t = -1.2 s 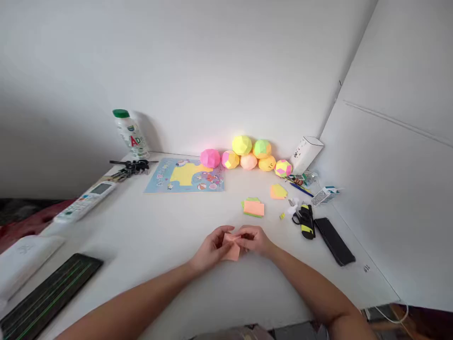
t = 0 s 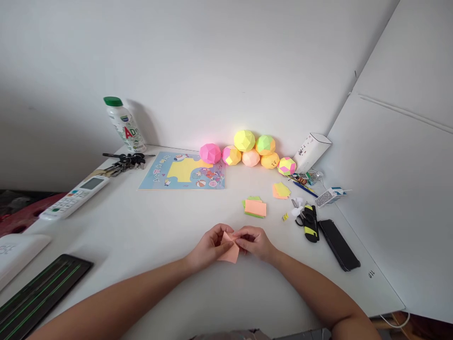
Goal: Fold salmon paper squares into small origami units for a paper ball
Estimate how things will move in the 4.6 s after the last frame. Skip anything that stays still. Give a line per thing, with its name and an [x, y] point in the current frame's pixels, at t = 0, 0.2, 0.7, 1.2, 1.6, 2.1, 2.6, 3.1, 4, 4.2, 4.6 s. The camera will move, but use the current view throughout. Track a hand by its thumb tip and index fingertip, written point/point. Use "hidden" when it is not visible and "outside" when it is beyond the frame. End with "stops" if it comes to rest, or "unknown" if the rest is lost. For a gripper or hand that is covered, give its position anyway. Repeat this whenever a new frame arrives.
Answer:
left hand: [234, 241]/[232, 235] [233, 242]/[231, 234] [234, 242]/[231, 235] [233, 243]/[232, 232] [233, 243]/[232, 234] [232, 241]/[232, 235] [234, 239]/[234, 242] [233, 241]/[238, 246] [234, 239]/[237, 247] [233, 240]/[234, 251] [235, 242]/[226, 260]
right hand: [237, 242]/[233, 238] [238, 242]/[234, 239] [238, 243]/[234, 240] [239, 243]/[234, 239] [238, 244]/[234, 239] [237, 243]/[232, 241] [237, 245]/[231, 240] [236, 243]/[233, 236] [237, 241]/[237, 244] [237, 242]/[237, 245] [236, 244]/[240, 248]

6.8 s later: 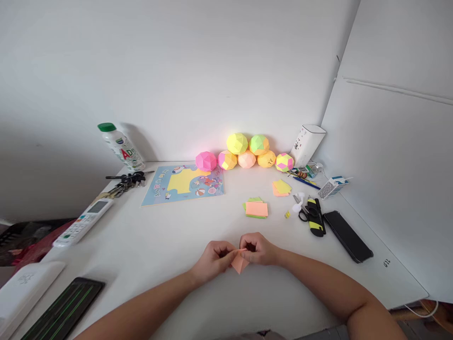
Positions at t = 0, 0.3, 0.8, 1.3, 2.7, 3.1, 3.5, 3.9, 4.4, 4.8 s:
salmon origami paper: [240, 261] [242, 253] [239, 250] [240, 246] [236, 246] stops
left hand: [238, 251]/[234, 264] [234, 245]/[230, 255] [231, 242]/[237, 243] [235, 241]/[230, 251] [235, 244]/[236, 238] [235, 244]/[236, 239] [236, 246]/[236, 240] [237, 247]/[237, 240] [238, 249]/[235, 242] [238, 246]/[231, 248]
right hand: [243, 255]/[247, 254] [246, 247]/[251, 247] [243, 246]/[247, 247] [244, 243]/[248, 244] [242, 242]/[237, 236] [242, 244]/[237, 238] [241, 244]/[237, 238] [240, 246]/[239, 240] [240, 247]/[239, 246] [239, 254]/[237, 247]

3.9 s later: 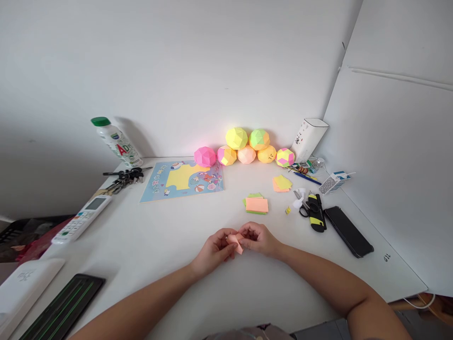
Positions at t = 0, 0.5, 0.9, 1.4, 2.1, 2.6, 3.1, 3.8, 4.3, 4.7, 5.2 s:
left hand: [237, 243]/[237, 236] [238, 245]/[235, 238] [238, 242]/[231, 244] [236, 241]/[243, 245] [236, 239]/[241, 241] [236, 238]/[239, 243] [237, 239]/[236, 247] [237, 241]/[232, 248] stops
right hand: [241, 242]/[239, 236] [241, 243]/[239, 242] [240, 250]/[237, 243] [240, 243]/[237, 236] [239, 240]/[242, 242] [239, 240]/[242, 243] [239, 241]/[243, 245] [240, 243]/[244, 248] stops

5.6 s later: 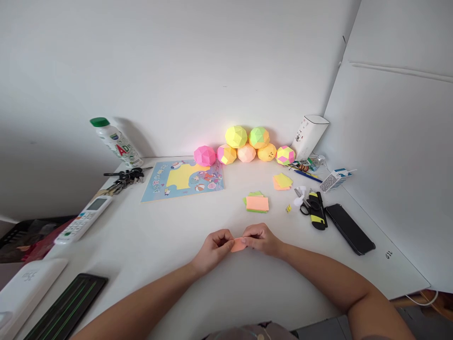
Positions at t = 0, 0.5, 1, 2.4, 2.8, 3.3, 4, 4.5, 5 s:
salmon origami paper: [239, 245] [241, 238] [237, 232] [238, 235] [234, 234] [235, 239] [234, 246] [236, 243] [237, 238]
left hand: [236, 241]/[228, 248] [235, 237]/[232, 242] [228, 231]/[225, 238] [234, 241]/[232, 246] [232, 240]/[235, 231] [232, 232]/[228, 240] [237, 239]/[231, 245] [238, 236]/[238, 243] [238, 239]/[242, 240]
right hand: [243, 240]/[246, 248] [245, 235]/[248, 242] [244, 233]/[245, 239] [244, 239]/[238, 235] [244, 237]/[239, 237] [244, 245]/[237, 239] [241, 247]/[235, 249] [242, 246]/[236, 250] [238, 240]/[242, 242]

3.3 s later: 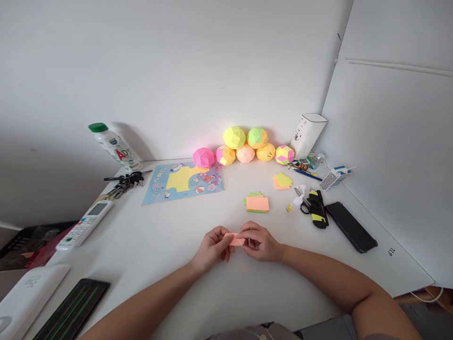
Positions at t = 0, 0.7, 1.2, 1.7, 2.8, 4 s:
left hand: [233, 233]/[228, 242] [238, 240]/[231, 246] [238, 237]/[238, 244] [238, 240]/[242, 241] [237, 239]/[243, 236] [234, 236]/[235, 243]
right hand: [244, 246]/[237, 241] [242, 248]/[236, 251] [242, 247]/[237, 251] [239, 241]/[242, 243] [239, 238]/[241, 240] [242, 233]/[245, 235]

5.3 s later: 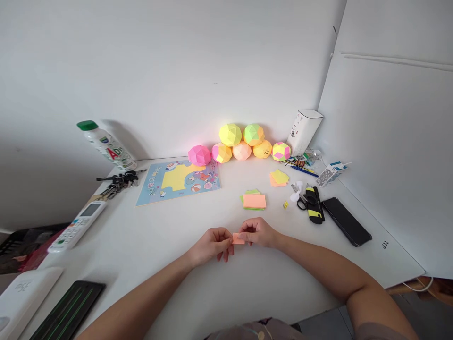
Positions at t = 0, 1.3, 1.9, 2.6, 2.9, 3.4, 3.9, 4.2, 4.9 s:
salmon origami paper: [239, 239] [237, 236] [236, 232] [235, 235] [229, 230] [235, 232] stops
left hand: [234, 241]/[230, 246] [238, 239]/[236, 245] [237, 235]/[230, 244] [237, 240]/[234, 246] [234, 232]/[228, 240] [231, 229]/[234, 239] [231, 229]/[233, 234] [232, 231]/[237, 231] [232, 232]/[239, 233]

